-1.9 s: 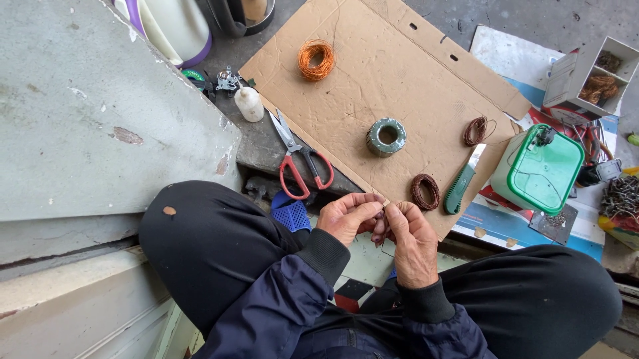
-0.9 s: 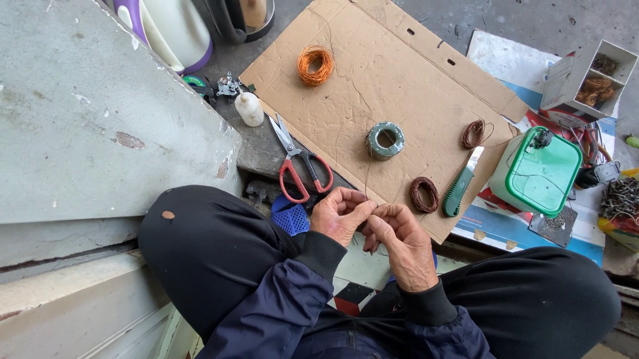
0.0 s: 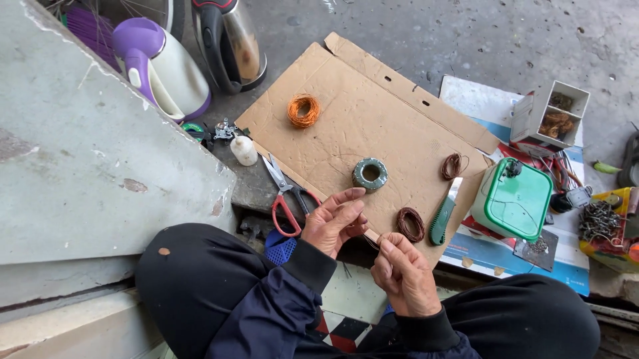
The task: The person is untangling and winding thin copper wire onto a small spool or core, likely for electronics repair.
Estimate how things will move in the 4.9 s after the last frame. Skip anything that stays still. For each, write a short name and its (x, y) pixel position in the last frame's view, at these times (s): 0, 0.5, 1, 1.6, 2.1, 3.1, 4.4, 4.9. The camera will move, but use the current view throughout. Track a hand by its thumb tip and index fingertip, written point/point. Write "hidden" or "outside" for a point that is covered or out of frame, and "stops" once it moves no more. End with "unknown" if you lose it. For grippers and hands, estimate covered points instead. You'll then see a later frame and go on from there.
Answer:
thin loose copper wire strand: (363, 217) (369, 220) (382, 215) (383, 219) (373, 208) (375, 202) (382, 221) (383, 214)
left hand: (357, 208)/(361, 193) (361, 208)/(360, 198) (357, 206)/(363, 193) (361, 207)/(358, 202) (326, 180)/(335, 175) (296, 165)/(301, 152) (350, 209)/(359, 202) (384, 232)/(373, 215)
right hand: (388, 243)/(382, 241) (380, 248)/(374, 246) (401, 239)/(395, 235) (405, 243)/(404, 233) (414, 239)/(415, 230) (413, 237)/(415, 228) (385, 242)/(382, 239) (385, 240)/(381, 244)

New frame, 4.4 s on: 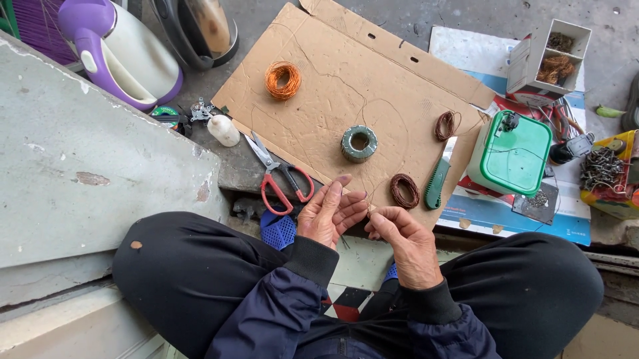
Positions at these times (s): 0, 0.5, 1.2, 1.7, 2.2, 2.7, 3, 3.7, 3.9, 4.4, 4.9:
left hand: (337, 186)/(346, 178) (373, 207)/(361, 190) (352, 197)/(349, 195) (367, 202)/(367, 197) (365, 206)/(358, 203) (355, 200)/(354, 186) (354, 197)/(352, 182) (352, 205)/(361, 189) (354, 196)/(358, 194) (350, 198)/(357, 199) (362, 199)/(369, 192)
right hand: (374, 217)/(371, 214) (374, 215)/(370, 219) (384, 210)/(382, 210) (378, 218)/(375, 215) (380, 217)/(376, 217) (379, 218)/(376, 216) (377, 216)/(375, 216) (385, 213)/(380, 211) (383, 213)/(379, 211) (394, 212)/(386, 213) (390, 216)/(382, 217)

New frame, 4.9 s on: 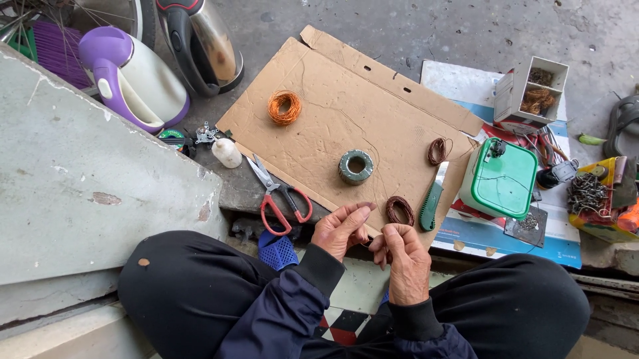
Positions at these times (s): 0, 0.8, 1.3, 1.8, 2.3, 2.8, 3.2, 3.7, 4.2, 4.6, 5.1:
thin loose copper wire strand: (375, 211) (378, 217) (377, 211) (376, 218) (380, 199) (370, 194) (388, 208) (395, 200) (398, 192) (410, 178) (413, 165)
left hand: (364, 214)/(370, 206) (366, 225)/(370, 222) (394, 238)/(402, 242) (358, 196)/(375, 195) (380, 209)/(395, 225) (362, 209)/(377, 221) (341, 196)/(364, 199) (339, 204)/(360, 203) (315, 202)/(338, 199) (279, 203)/(293, 193) (241, 188)/(249, 177)
right hand: (391, 230)/(384, 231) (404, 225)/(398, 227) (394, 231)/(395, 224) (388, 221)/(385, 224) (365, 187)/(353, 187) (358, 169)/(346, 151) (404, 137)/(385, 139) (411, 121)/(396, 130) (431, 117)/(417, 125) (452, 114)/(438, 120) (473, 120)/(458, 124)

